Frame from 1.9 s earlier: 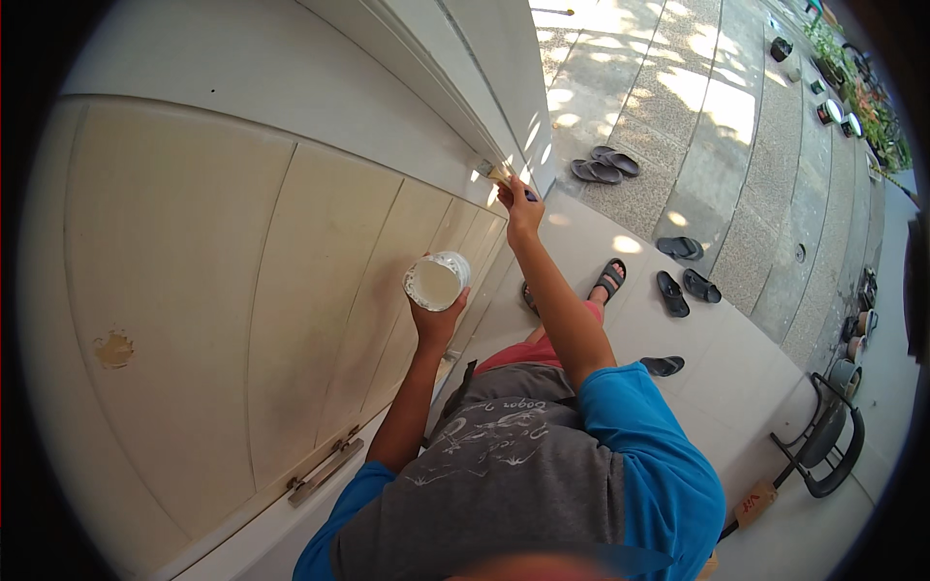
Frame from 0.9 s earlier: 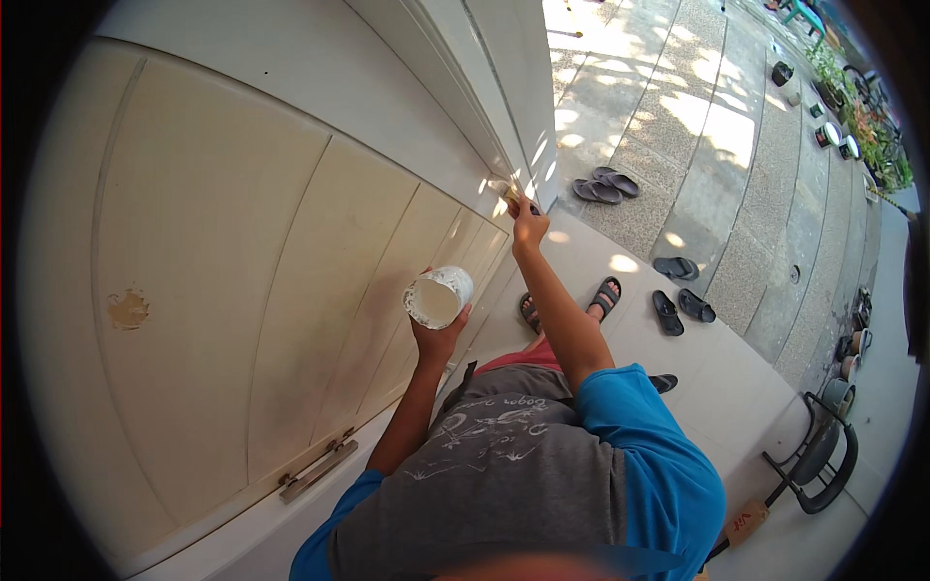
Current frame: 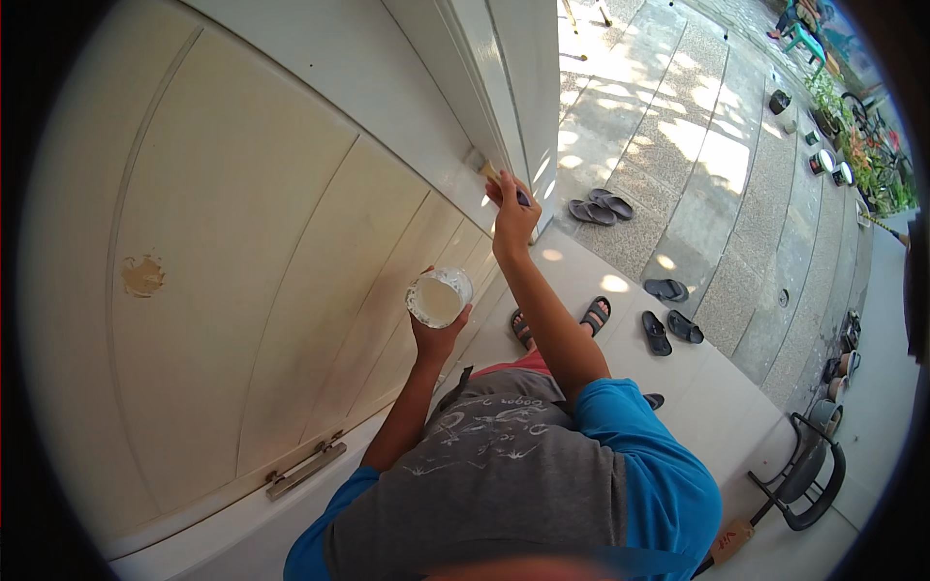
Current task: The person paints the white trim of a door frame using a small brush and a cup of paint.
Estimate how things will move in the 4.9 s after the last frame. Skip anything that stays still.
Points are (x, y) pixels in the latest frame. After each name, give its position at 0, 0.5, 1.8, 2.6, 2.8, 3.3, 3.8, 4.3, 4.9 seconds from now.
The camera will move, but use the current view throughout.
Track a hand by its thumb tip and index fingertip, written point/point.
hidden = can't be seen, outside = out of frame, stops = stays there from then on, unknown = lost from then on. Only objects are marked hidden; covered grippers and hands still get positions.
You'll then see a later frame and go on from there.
white plastic paint cup: (439, 298) (440, 291) (525, 261) (621, 271) (656, 264) (688, 272) (680, 269) (667, 250) (661, 256)
small wooden paintbrush with purple handle tip: (496, 177) (505, 185) (618, 230) (731, 226) (797, 249) (751, 297) (728, 296) (747, 251) (719, 285)
left hand: (470, 308)/(431, 274) (471, 303)/(432, 269) (551, 289)/(521, 240) (641, 306)/(613, 242) (666, 299)/(647, 229) (691, 297)/(686, 232) (685, 297)/(675, 234) (670, 281)/(651, 224) (670, 290)/(649, 223)
right hand: (510, 175)/(501, 174) (517, 187)/(509, 183) (639, 231)/(625, 226) (749, 236)/(743, 233) (819, 260)/(814, 247) (748, 312)/(758, 294) (723, 314)/(729, 295) (752, 251)/(752, 245) (711, 285)/(717, 279)

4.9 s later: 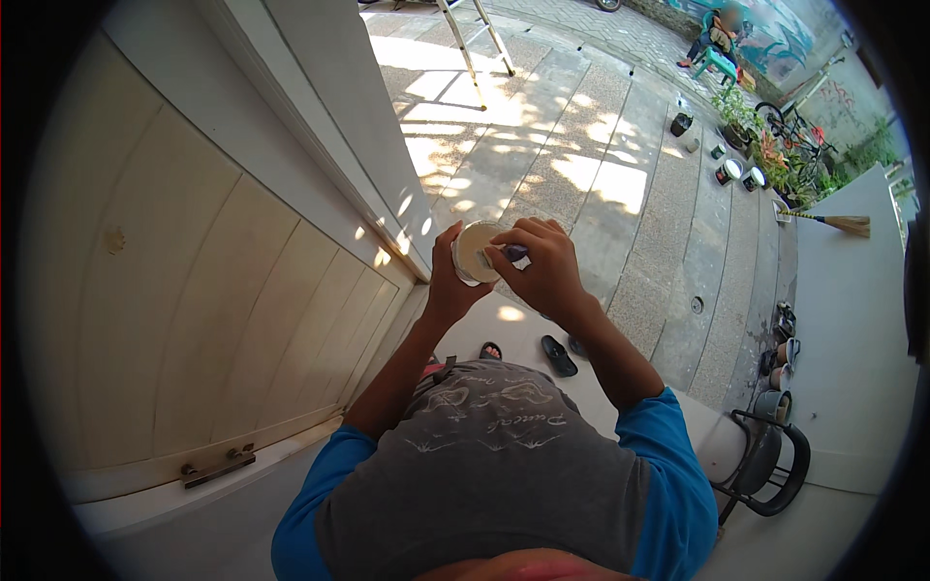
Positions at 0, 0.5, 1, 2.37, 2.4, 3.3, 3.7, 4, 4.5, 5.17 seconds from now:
white plastic paint cup: (477, 253) (474, 261) (480, 261) (408, 270) (403, 271) (332, 295) (327, 296) stops
small wooden paintbrush with purple handle tip: (501, 254) (507, 256) (508, 258) (443, 261) (438, 262) (358, 215) (362, 225) (342, 205) (350, 207) (362, 218)
left hand: (494, 281)/(459, 225) (494, 288)/(459, 236) (493, 285)/(464, 234) (424, 294)/(397, 249) (418, 294)/(393, 250) (349, 309)/(326, 280) (344, 311)/(322, 282) stops
right hand: (491, 255)/(499, 250) (491, 257)/(498, 255) (494, 258)/(503, 255) (467, 247)/(464, 254) (463, 248)/(459, 255) (356, 223)/(363, 215) (358, 229)/(363, 224) (341, 219)/(346, 209) (353, 209)/(356, 208) (367, 213)/(369, 216)

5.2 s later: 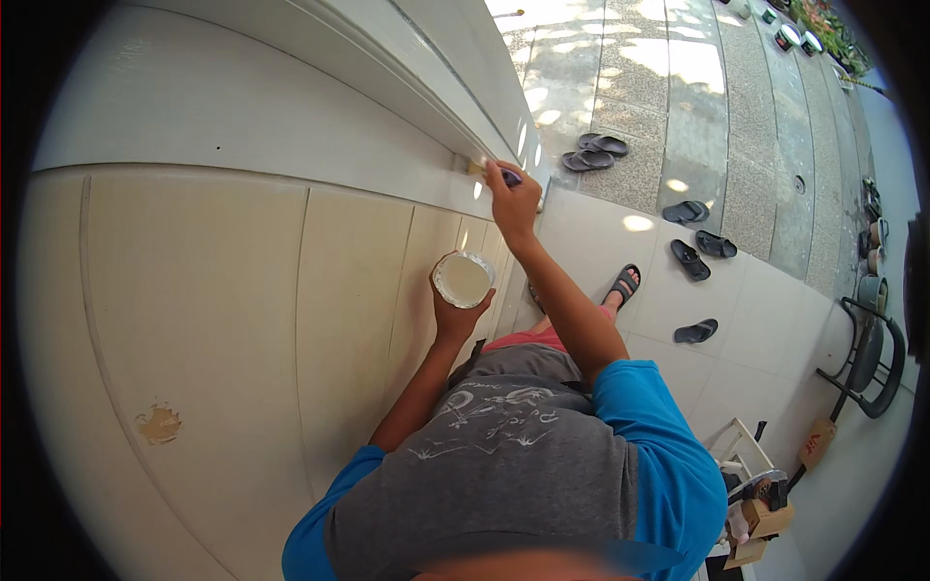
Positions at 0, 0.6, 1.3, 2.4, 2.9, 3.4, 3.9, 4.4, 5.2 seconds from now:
small wooden paintbrush with purple handle tip: (485, 171) (511, 182) (492, 190) (475, 167) (513, 185) (479, 141) (482, 168) (498, 170) (489, 173)
right hand: (493, 164)/(493, 165) (512, 175)/(515, 177) (490, 196)/(494, 187) (485, 165)/(482, 162) (520, 173)/(512, 176) (509, 134)/(492, 134) (483, 161)/(482, 164) (513, 161)/(500, 163) (502, 166)/(491, 166)

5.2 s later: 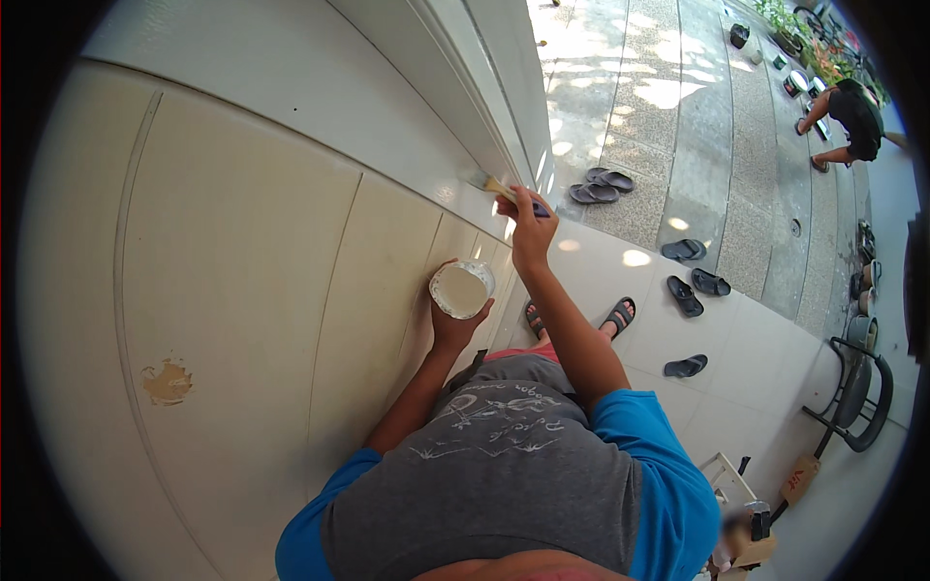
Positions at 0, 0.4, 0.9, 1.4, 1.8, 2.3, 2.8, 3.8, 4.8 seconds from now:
small wooden paintbrush with purple handle tip: (506, 193) (487, 168) (520, 193) (472, 131) (526, 213) (506, 183) (515, 198) (492, 155) (476, 132)
right hand: (519, 187)/(508, 186) (491, 161)/(486, 162) (529, 186)/(518, 185) (507, 125)/(485, 123) (527, 202)/(523, 205) (522, 178)/(508, 178) (520, 192)/(515, 197) (520, 153)/(503, 150) (497, 132)/(486, 128)

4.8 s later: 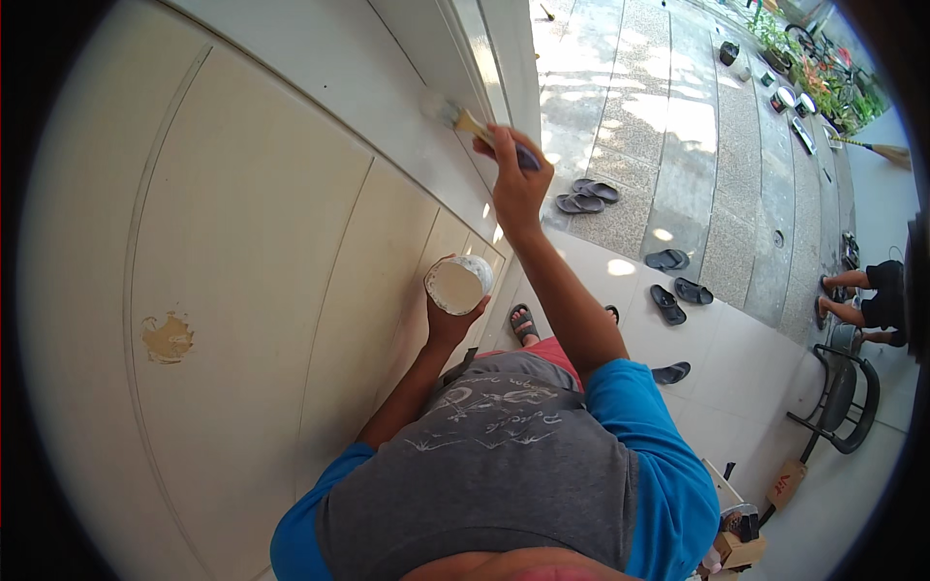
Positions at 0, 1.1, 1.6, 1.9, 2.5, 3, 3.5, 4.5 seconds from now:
white plastic paint cup: (458, 285) (478, 271) (551, 253) (605, 243) (664, 215) (698, 176) (705, 135) (720, 113)
small wooden paintbrush with purple handle tip: (478, 131) (536, 224) (646, 252) (693, 256) (775, 228) (819, 168) (820, 95) (778, 106)
left hand: (487, 301)/(452, 262) (503, 290)/(473, 253) (571, 280)/(549, 236) (622, 274)/(601, 218) (677, 248)/(659, 195) (704, 208)/(695, 143) (712, 170)/(691, 102) (742, 148)/(706, 81)
right hand: (499, 131)/(488, 128) (552, 218)/(544, 218) (661, 252)/(652, 249) (710, 261)/(699, 257) (793, 240)/(783, 233) (842, 179)/(837, 172) (828, 103)/(829, 85) (779, 116)/(777, 103)

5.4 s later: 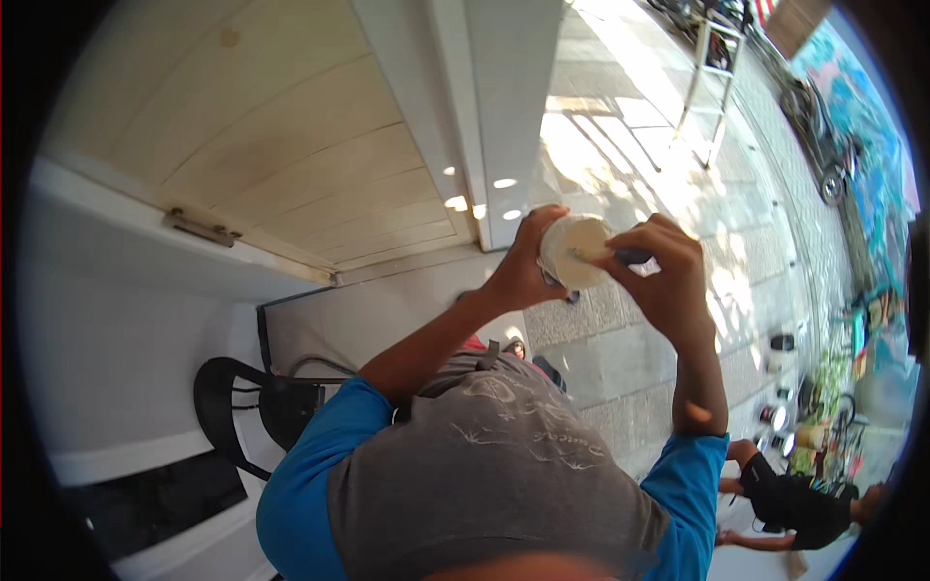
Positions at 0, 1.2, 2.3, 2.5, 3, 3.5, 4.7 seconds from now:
white plastic paint cup: (575, 251) (350, 239) (367, 251) (380, 259) (416, 235) (437, 229) (381, 210)
small wooden paintbrush with purple handle tip: (609, 256) (331, 247) (372, 253) (365, 267) (439, 224) (475, 224) (450, 189)
left hand: (567, 293)/(561, 216) (374, 268)/(333, 217) (378, 276)/(346, 228) (391, 287)/(365, 233) (423, 262)/(399, 210) (447, 253)/(424, 209) (387, 230)/(385, 197)
right hand: (599, 258)/(613, 246) (328, 261)/(329, 244) (371, 242)/(389, 243) (358, 277)/(365, 264) (443, 212)/(460, 211) (495, 218)/(498, 224) (463, 200)/(458, 197)

